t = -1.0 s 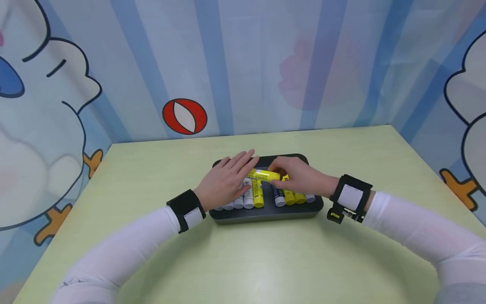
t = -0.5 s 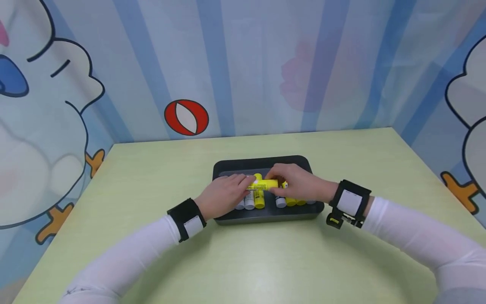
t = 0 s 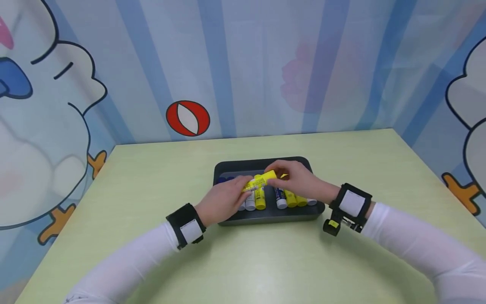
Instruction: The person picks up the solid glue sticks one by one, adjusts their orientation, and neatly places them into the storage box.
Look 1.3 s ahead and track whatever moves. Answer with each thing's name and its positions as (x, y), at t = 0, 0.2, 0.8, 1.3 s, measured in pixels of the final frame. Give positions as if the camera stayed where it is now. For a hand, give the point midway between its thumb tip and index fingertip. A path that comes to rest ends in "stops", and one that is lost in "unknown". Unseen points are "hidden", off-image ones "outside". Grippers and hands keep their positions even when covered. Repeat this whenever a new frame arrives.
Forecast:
left hand: (252, 185) (254, 183) (253, 184) (237, 177)
right hand: (264, 176) (262, 170) (260, 166) (264, 162)

